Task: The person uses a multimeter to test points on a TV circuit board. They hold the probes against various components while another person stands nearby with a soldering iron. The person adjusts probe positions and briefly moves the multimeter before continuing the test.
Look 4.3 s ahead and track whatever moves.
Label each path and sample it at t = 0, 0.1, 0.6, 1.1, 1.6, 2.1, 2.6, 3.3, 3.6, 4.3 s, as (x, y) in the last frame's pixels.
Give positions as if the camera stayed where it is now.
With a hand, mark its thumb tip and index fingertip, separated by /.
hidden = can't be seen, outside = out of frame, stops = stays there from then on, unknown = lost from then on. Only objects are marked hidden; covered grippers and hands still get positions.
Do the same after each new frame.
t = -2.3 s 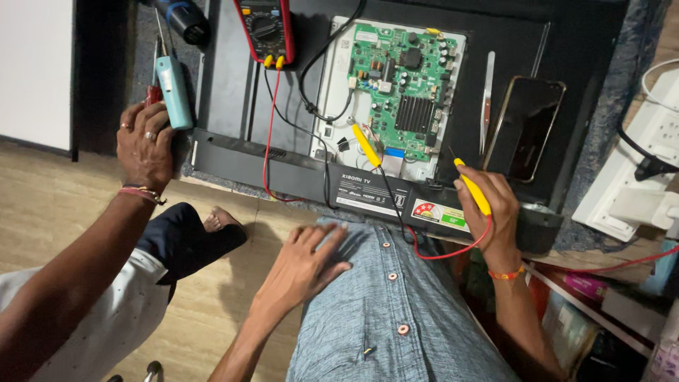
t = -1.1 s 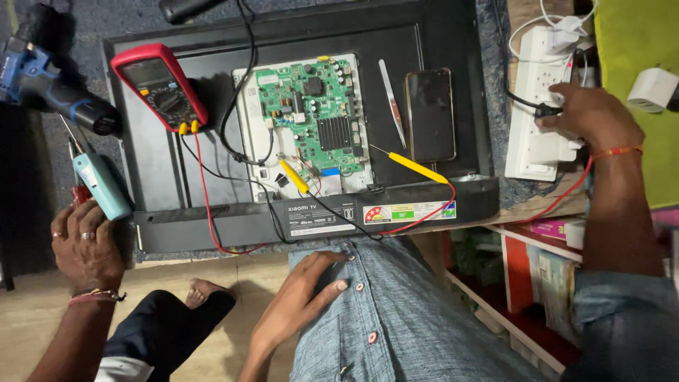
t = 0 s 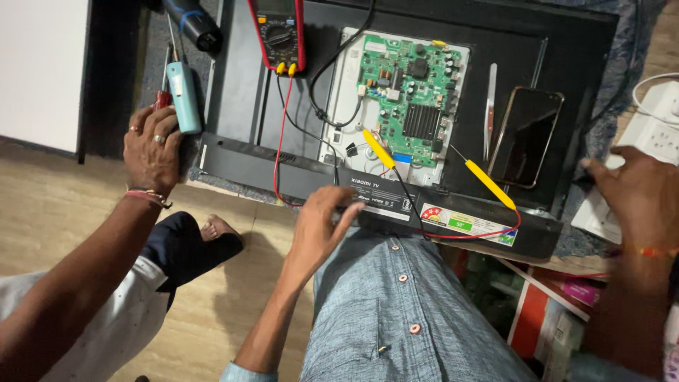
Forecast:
yellow probe with black lead: (378, 149) (378, 149) (374, 152) (485, 181) (495, 190) (487, 192) (496, 183) stops
left hand: (361, 207)/(353, 193) (359, 191)/(347, 170) (371, 160)/(373, 132) (403, 189)/(406, 171) (376, 161)/(383, 155) (379, 168)/(388, 152) (366, 160)/(367, 152) (335, 171)/(333, 159) (374, 184)/(367, 161) (307, 169)/(292, 149)
right hand: (583, 164)/(609, 157) (552, 158)/(573, 148) (417, 179)/(420, 149) (477, 200)/(479, 183) (500, 217)/(492, 191) (500, 228)/(481, 196) (454, 200)/(444, 183) (386, 169)/(389, 167) (406, 179)/(410, 170) (470, 193)/(476, 187)

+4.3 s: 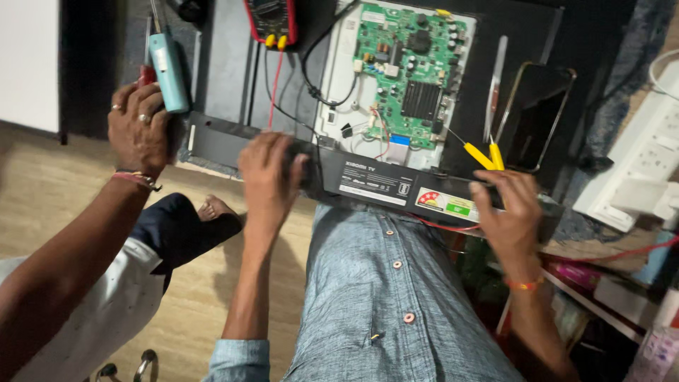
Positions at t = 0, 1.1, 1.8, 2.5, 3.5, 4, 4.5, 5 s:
red digital multimeter: (272, 14) (361, 79) (420, 156) (396, 143) (421, 123) (456, 137) (491, 133) (564, 32)
yellow probe with red lead: (482, 159) (482, 159) (482, 159) (482, 159) (479, 139) (480, 165) (481, 191) (527, 101)
yellow probe with black lead: (496, 158) (496, 158) (496, 158) (496, 158) (522, 144) (521, 175) (520, 203) (565, 86)
left hand: (303, 158)/(288, 136) (378, 139)/(349, 61) (406, 138)/(388, 65) (337, 95)/(371, 90) (449, 151)/(402, 94) (471, 178)/(484, 98) (449, 124)/(451, 110) (429, 196)/(433, 184)
right hand: (475, 185)/(482, 178) (410, 194)/(467, 103) (449, 187)/(446, 142) (390, 217)/(383, 194) (482, 205)/(479, 195) (524, 152)/(532, 120) (530, 154)/(599, 93) (601, 22)/(608, 22)

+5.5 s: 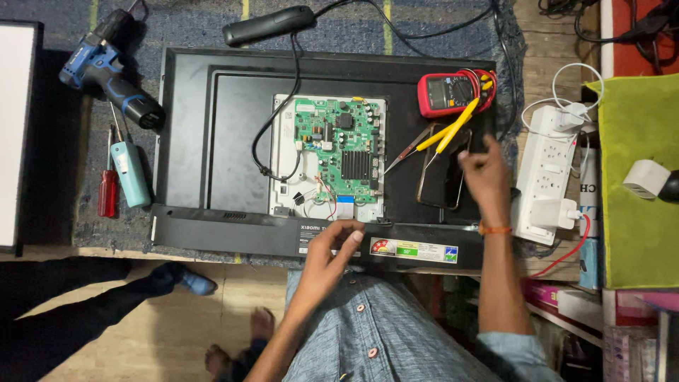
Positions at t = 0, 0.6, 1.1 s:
black smartphone: (440, 172) (531, 239) hidden
left hand: (359, 235)/(362, 229) (380, 248)/(383, 244) (417, 281)/(420, 270)
right hand: (461, 154)/(486, 136) (539, 232)/(528, 210) (457, 339)/(457, 326)

